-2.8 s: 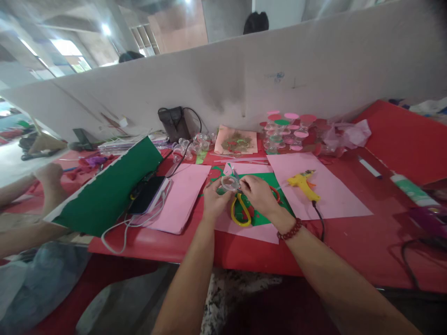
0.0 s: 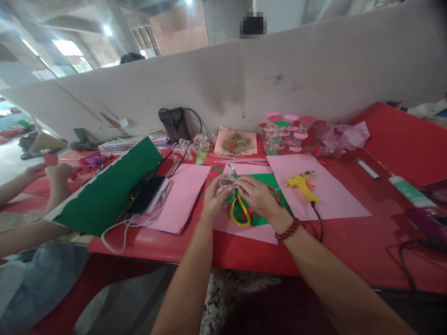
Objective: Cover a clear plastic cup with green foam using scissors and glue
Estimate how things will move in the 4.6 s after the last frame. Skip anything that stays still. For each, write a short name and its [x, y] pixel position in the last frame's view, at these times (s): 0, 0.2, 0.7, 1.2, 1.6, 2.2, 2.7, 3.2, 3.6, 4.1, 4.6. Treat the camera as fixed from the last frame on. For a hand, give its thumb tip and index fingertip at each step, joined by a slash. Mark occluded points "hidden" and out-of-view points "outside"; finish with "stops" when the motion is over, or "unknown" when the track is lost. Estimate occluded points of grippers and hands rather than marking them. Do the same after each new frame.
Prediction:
right hand: [237, 189]/[230, 191] [238, 185]/[232, 186] [240, 183]/[235, 184] [240, 179]/[239, 180] [245, 175]/[244, 176] [251, 173]/[254, 174] [239, 186]/[236, 175] [241, 190]/[228, 182] [240, 186]/[232, 178] [254, 174]/[247, 169] [252, 174]/[247, 171]

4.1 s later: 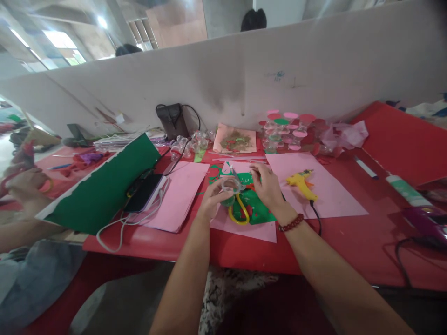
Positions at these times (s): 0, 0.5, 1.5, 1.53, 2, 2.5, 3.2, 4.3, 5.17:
clear plastic cup: [230, 188] [229, 184] [230, 182] [230, 182] [230, 183] [227, 182] [211, 178] stops
scissors with yellow and red handles: [245, 192] [245, 192] [245, 192] [245, 192] [245, 192] [245, 192] [245, 187] [238, 186] [238, 187]
left hand: [233, 193]/[235, 179] [233, 190]/[230, 174] [237, 189]/[230, 172] [237, 189]/[230, 171] [237, 190]/[230, 172] [233, 188]/[226, 171] [220, 179]/[212, 171] stops
right hand: [253, 172]/[247, 167] [252, 172]/[247, 168] [241, 182]/[237, 173] [241, 182]/[237, 173] [241, 185]/[237, 173] [247, 181]/[243, 170] [248, 198]/[249, 186] [231, 195]/[234, 180] [231, 195]/[234, 181]

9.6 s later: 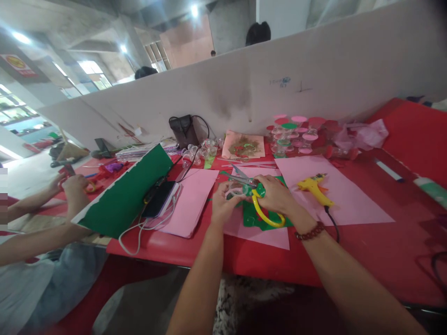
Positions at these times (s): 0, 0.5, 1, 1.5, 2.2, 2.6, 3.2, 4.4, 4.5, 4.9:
clear plastic cup: [233, 194] [225, 189] [222, 187] [219, 186] [222, 187] [224, 187] [222, 187] [227, 187] [228, 187] [234, 190]
scissors with yellow and red handles: [257, 190] [253, 191] [251, 194] [250, 195] [251, 195] [253, 193] [255, 191] [251, 197] [251, 197] [254, 198]
left hand: [243, 195]/[236, 184] [232, 188]/[227, 177] [233, 189]/[227, 179] [227, 188]/[221, 180] [230, 189]/[227, 182] stops
right hand: [250, 197]/[253, 181] [247, 202]/[250, 185] [246, 203]/[246, 187] [244, 205]/[246, 188] [247, 203]/[247, 189] [252, 203]/[248, 188] [252, 199]/[251, 184] [251, 201]/[254, 193] [255, 199]/[256, 195] [246, 190]/[241, 190]

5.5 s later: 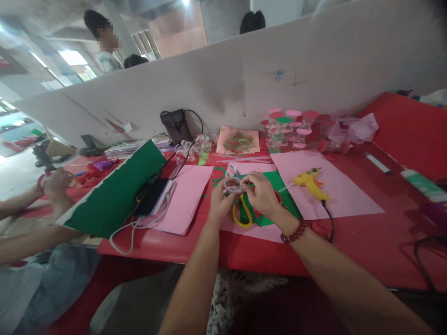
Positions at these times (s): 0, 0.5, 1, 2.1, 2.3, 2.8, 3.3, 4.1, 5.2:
clear plastic cup: [232, 186] [234, 187] [235, 188] [232, 185] [235, 187] [235, 188] [233, 189] [226, 183] [213, 181]
left hand: [240, 192]/[237, 183] [241, 192]/[237, 183] [242, 194]/[239, 184] [236, 191]/[233, 179] [241, 193]/[237, 180] [241, 193]/[238, 184] [243, 195]/[239, 185] [234, 188]/[227, 176] [221, 182]/[211, 174]
right hand: [244, 185]/[242, 188] [246, 183]/[244, 186] [247, 180]/[247, 183] [240, 187]/[238, 176] [245, 185]/[239, 175] [247, 187]/[238, 173] [248, 184]/[240, 173] [246, 183]/[249, 187] [253, 197]/[251, 190]

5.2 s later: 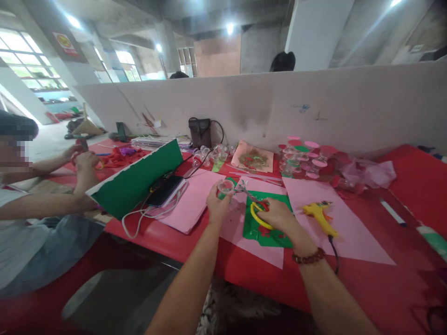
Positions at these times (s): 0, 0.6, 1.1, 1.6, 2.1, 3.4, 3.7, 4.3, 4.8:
clear plastic cup: [226, 189] [227, 191] [231, 194] [232, 195] hidden [230, 192] [231, 196] [236, 194] [245, 198]
scissors with yellow and red handles: [256, 203] [255, 201] [258, 203] [259, 204] [265, 198] [261, 202] [259, 204] [259, 205] [262, 208]
left hand: [232, 192]/[225, 182] [235, 193]/[231, 185] [240, 197]/[236, 187] [243, 198]/[238, 188] unknown
right hand: [260, 214]/[258, 206] [247, 215]/[254, 197] [248, 212]/[254, 197] [255, 212]/[256, 196] [261, 206]/[262, 192] [258, 210]/[257, 195] [257, 212]/[255, 197] [256, 210]/[262, 202] [251, 198]/[255, 185]

